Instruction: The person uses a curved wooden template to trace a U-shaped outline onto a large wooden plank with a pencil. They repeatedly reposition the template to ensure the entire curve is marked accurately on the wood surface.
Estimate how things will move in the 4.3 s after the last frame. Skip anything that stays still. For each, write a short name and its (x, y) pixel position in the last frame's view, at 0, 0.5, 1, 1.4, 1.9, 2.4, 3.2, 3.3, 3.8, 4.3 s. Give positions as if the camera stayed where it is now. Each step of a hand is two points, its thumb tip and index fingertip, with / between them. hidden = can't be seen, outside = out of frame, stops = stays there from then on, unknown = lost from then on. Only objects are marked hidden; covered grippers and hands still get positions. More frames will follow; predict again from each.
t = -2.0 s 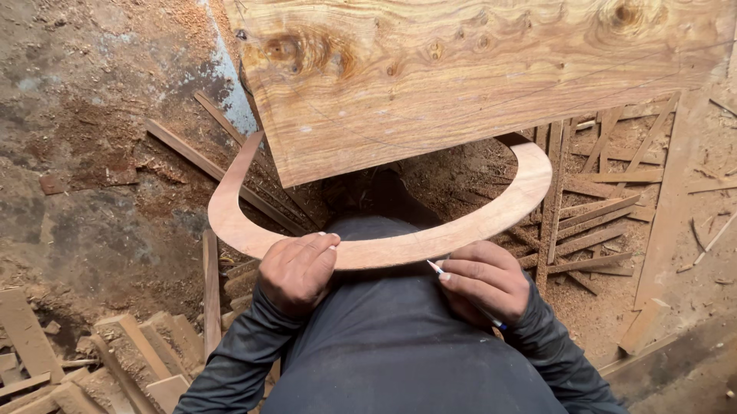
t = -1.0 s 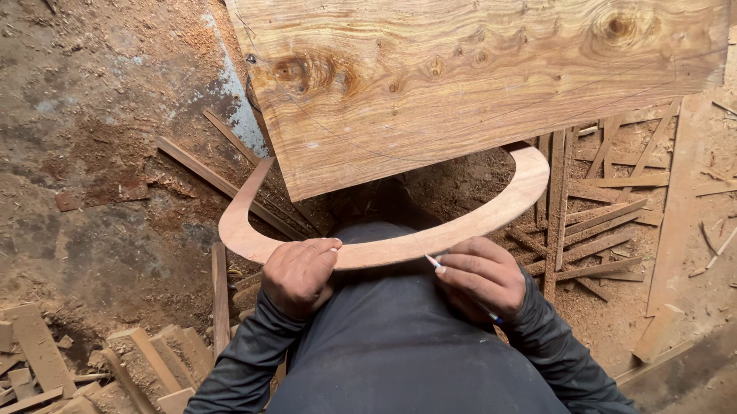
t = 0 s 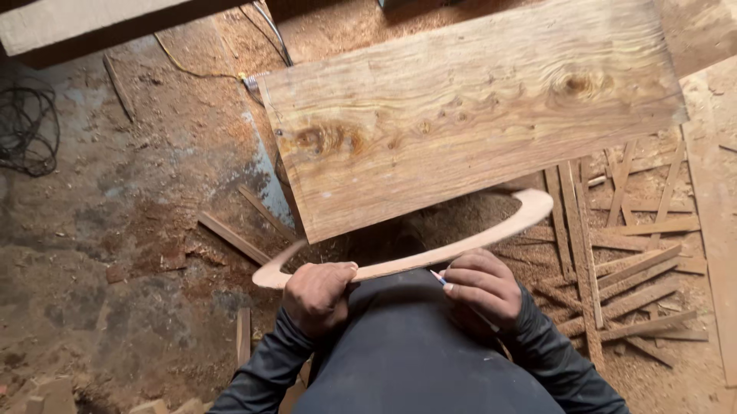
U-shaped wooden template: (403, 265) (409, 261) (408, 264) (411, 264) (409, 263) (401, 212) (391, 234) (391, 233) (384, 233) (382, 233)
blue and white pen: (463, 299) (465, 288) (464, 291) (466, 288) (464, 287) (484, 261) (437, 234) (432, 228) (409, 219) (397, 216)
left hand: (338, 275)/(349, 268) (355, 274)/(351, 273) (355, 279)/(353, 277) (360, 282)/(357, 278) (358, 282)/(357, 280) (332, 237)/(331, 250) (355, 254)/(361, 265) (357, 257)/(361, 270) (359, 264)/(362, 277) (359, 262)/(363, 272)
right hand: (446, 294)/(448, 282) (449, 276)/(452, 272) (445, 284)/(449, 275) (444, 274)/(449, 271) (442, 275)/(447, 270) (461, 249)/(467, 243) (424, 234)/(417, 226) (420, 234)/(414, 226) (404, 227)/(395, 219) (396, 226)/(389, 223)

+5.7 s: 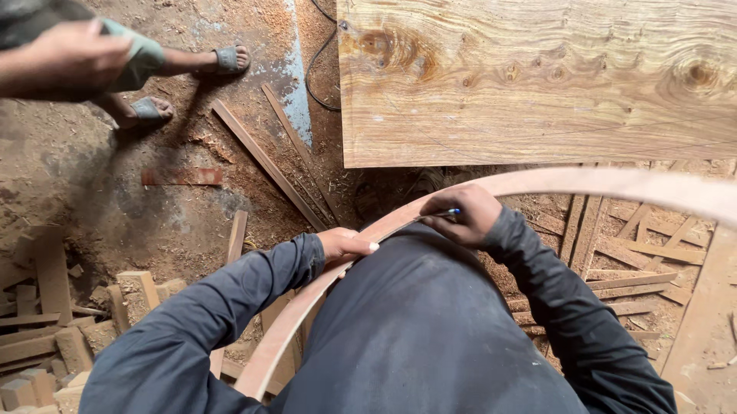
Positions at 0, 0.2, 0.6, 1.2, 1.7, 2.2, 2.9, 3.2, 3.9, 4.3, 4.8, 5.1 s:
U-shaped wooden template: (403, 215) (402, 207) (407, 201) (415, 205) (428, 203) (457, 205) (575, 207) outside outside outside (703, 36) (670, 66)
blue and white pen: (439, 214) (443, 214) (440, 215) (437, 221) (452, 223) (558, 189) outside outside hidden hidden hidden (670, 125)
left hand: (373, 248)/(374, 256) (371, 246)/(366, 240) (365, 241)/(353, 229) (369, 251)/(358, 241) (367, 247)/(354, 233) (387, 227)/(364, 209) (376, 215)/(326, 148) (378, 237)/(326, 212) (359, 209)/(321, 186) (367, 199)/(333, 209) (354, 216)/(334, 229) (357, 224)/(340, 239)
right hand: (429, 223)/(425, 213) (432, 222)/(426, 212) (431, 222)/(426, 210) (431, 225)/(423, 215) (439, 228)/(430, 219) (514, 234)/(534, 196) (718, 196)/outside (725, 161)/outside (664, 169)/(693, 165) (668, 152)/(679, 155) (636, 124)/(645, 124) (620, 118)/(642, 120)

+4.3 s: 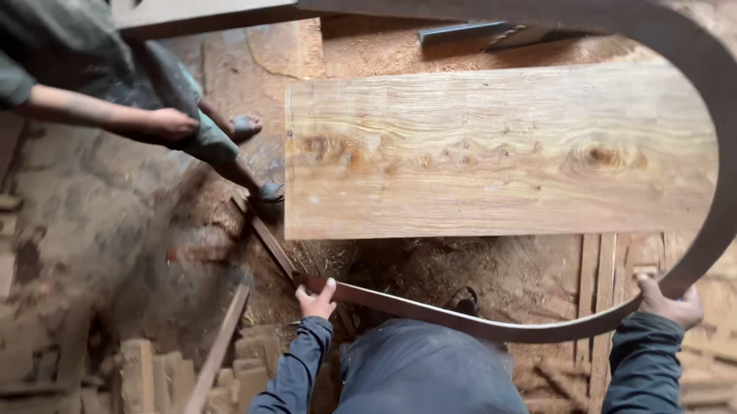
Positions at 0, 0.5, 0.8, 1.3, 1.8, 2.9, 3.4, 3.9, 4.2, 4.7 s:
U-shaped wooden template: (716, 230) (663, 166) (634, 189) (588, 206) (562, 178) (514, 197) (498, 194) (437, 138) (416, 123) (374, 112)
blue and white pen: hidden hidden (650, 246) (597, 237) (585, 197) (535, 80) (483, 53) (391, 20) (358, 11) outside
left hand: (331, 280)/(303, 283) (314, 295)/(297, 304) (316, 304)/(301, 315) (310, 296)/(310, 299) (345, 275)/(345, 273) (380, 289)/(374, 284) (383, 293)/(371, 291) (425, 201)/(420, 202) (416, 174)/(405, 181) (374, 159)/(362, 174)
right hand: (642, 277)/(656, 283) (611, 240)/(624, 241) (595, 231)/(623, 236) (564, 230)/(582, 223) (560, 199)/(585, 188) (523, 106)/(527, 80) (481, 81)/(476, 62) (400, 53)/(386, 33) (371, 35)/(361, 24) (331, 16)/(317, 10)

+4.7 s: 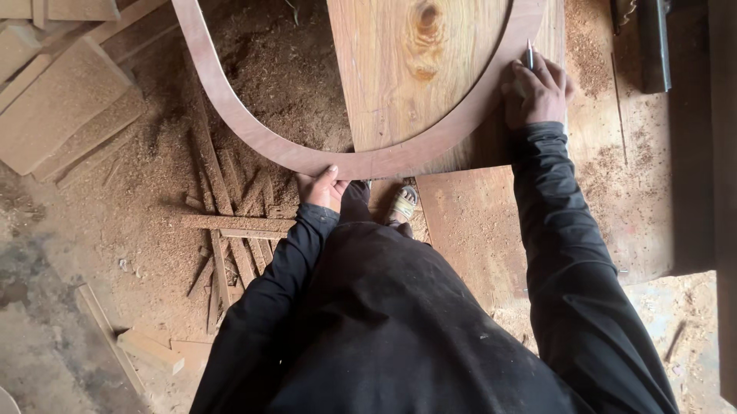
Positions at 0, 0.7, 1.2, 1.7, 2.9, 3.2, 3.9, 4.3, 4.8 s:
U-shaped wooden template: (391, 161) (396, 157) (397, 154) (408, 150) (383, 201) (397, 208) (382, 244) (378, 251) (385, 254)
blue and white pen: (530, 58) (530, 57) (529, 52) (542, 51) (582, 101) (591, 98) (529, 142) (519, 140) (519, 146)
left hand: (332, 168)/(317, 155) (340, 163)/(326, 152) (342, 162)/(334, 156) (357, 166)/(347, 156) (340, 205)/(342, 210) (353, 210)/(348, 198) (328, 244)/(319, 231) (329, 258)/(324, 248) (331, 261)/(329, 251)
right hand: (510, 87)/(516, 67) (513, 90)/(517, 69) (511, 84)/(516, 63) (520, 87)/(526, 62) (562, 136)/(569, 102) (532, 126)/(579, 101) (473, 151)/(521, 137) (466, 159)/(514, 144) (469, 164)/(516, 148)

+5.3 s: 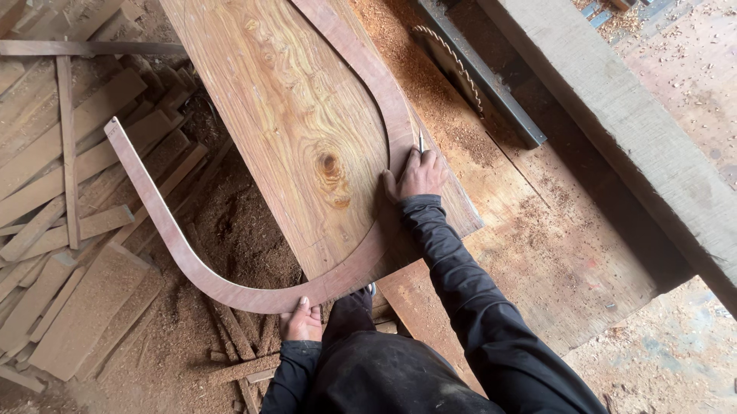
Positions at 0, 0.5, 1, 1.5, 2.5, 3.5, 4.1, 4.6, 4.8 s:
U-shaped wooden template: (343, 277) (330, 168) (327, 159) (333, 157) (335, 162) (328, 180) (321, 226) stops
blue and white pen: (420, 143) (438, 14) outside outside (427, 4) (427, 37) (413, 85) (403, 82) (404, 85)
left hand: (303, 299)/(301, 292) (288, 189)/(280, 184) (285, 181)/(276, 178) (286, 182)/(279, 177) (292, 186)/(284, 181) (287, 201)/(277, 194) (284, 243)/(280, 235) (289, 260)/(297, 267) (296, 269)/(282, 288)
right hand: (387, 175)/(420, 148) (394, 49)/(432, 16) (380, 37)/(416, 2) (381, 42)/(414, 8) (389, 47)/(424, 13) (390, 72)/(422, 43) (380, 125)/(409, 99) (376, 126)/(400, 97) (377, 126)/(401, 96)

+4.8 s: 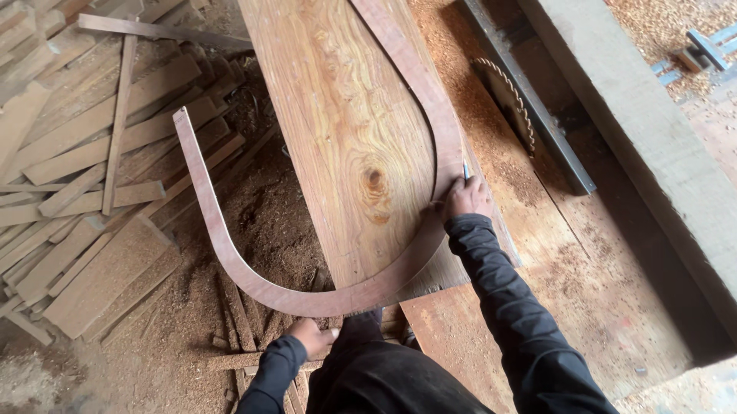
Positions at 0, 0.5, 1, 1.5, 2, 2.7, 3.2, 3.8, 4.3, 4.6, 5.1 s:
U-shaped wooden template: (368, 294) (377, 290) (416, 316) (404, 311) (390, 312) (371, 302) (352, 295) (330, 301) (333, 295) stops
blue and white pen: (466, 171) (466, 171) (455, 188) (457, 190) (457, 201) (445, 191) (440, 197) (439, 203) (442, 198) (440, 195) (444, 188)
left hand: (338, 329)/(322, 344) (404, 246)/(395, 200) (428, 199)/(404, 138) (430, 199)/(411, 135) (425, 210)/(418, 141) (414, 197)/(406, 132) (341, 289)/(332, 278) (292, 307)/(283, 305) (301, 304)/(288, 299) (301, 302)/(287, 298) (303, 298)/(290, 294)
right hand: (435, 205)/(462, 181) (437, 201)/(462, 177) (454, 206)/(454, 192) (422, 223)/(457, 188) (420, 227)/(457, 201) (409, 215)/(442, 191) (401, 215)/(437, 201) (399, 219)/(434, 205) (403, 216)/(438, 203) (402, 214)/(437, 201) (404, 209)/(438, 196)

